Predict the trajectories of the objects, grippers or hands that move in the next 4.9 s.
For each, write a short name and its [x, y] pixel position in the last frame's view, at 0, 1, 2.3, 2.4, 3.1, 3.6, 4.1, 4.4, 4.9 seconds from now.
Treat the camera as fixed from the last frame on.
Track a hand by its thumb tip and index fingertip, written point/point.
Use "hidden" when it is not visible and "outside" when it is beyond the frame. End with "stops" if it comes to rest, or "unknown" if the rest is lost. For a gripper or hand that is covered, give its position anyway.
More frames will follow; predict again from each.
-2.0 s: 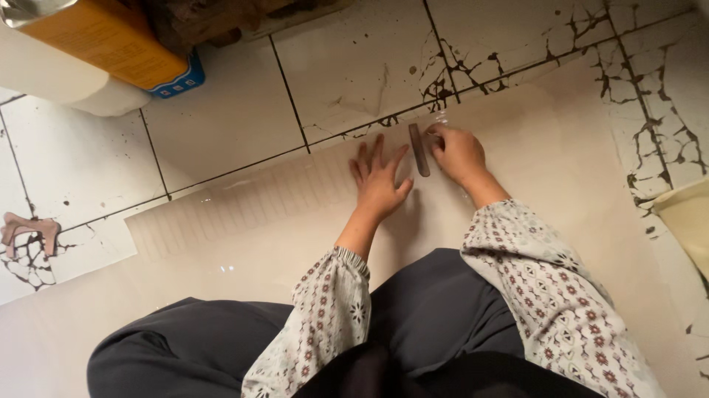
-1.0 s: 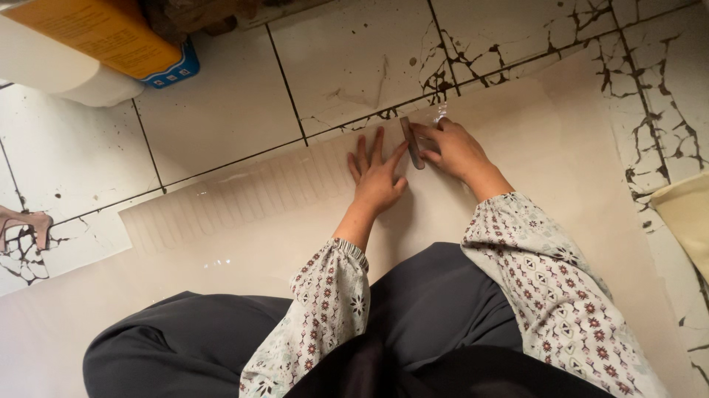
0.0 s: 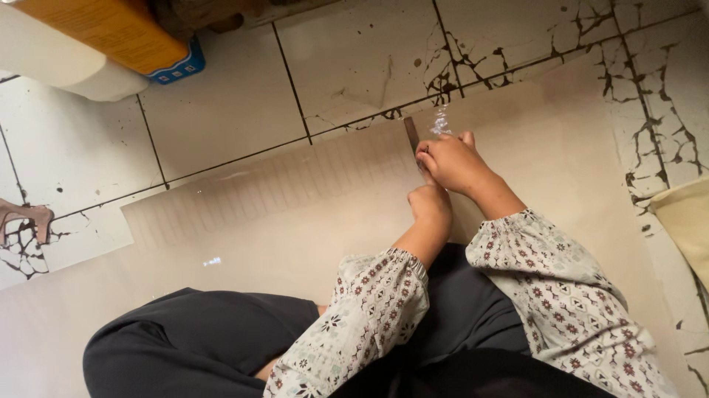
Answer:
left hand: [439, 197]/[420, 164] [425, 207]/[421, 159] [408, 181]/[423, 162] [410, 180]/[421, 159] [386, 180]/[390, 159] [418, 176]/[421, 143] [412, 180]/[420, 145] [412, 181]/[420, 145] [418, 192]/[429, 159]
right hand: [420, 156]/[421, 163] [419, 115]/[413, 116] [427, 161]/[426, 162] [422, 162]/[422, 162] [433, 134]/[433, 135] [437, 154]/[428, 124] stops

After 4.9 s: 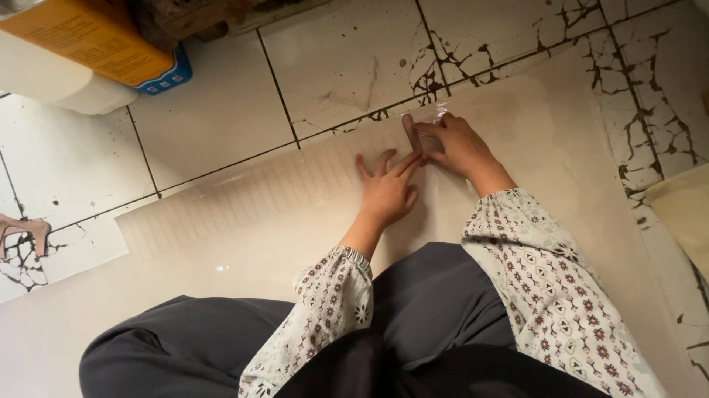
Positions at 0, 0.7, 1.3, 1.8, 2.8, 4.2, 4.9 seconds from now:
narrow brown strip template: [413, 138] [417, 139] [417, 136] [418, 137] [416, 135] [429, 137] [425, 138]
left hand: [410, 192]/[420, 159] [431, 186]/[428, 163] [437, 189]/[437, 191] [438, 185]/[432, 163] [420, 177]/[422, 153] [414, 174]/[420, 142] [412, 175]/[420, 141]
right hand: [427, 158]/[416, 126] [433, 125]/[432, 126] [423, 152]/[425, 159] [417, 133]/[415, 134] [439, 145]/[436, 151] [441, 157]/[430, 125] [439, 154]/[425, 126]

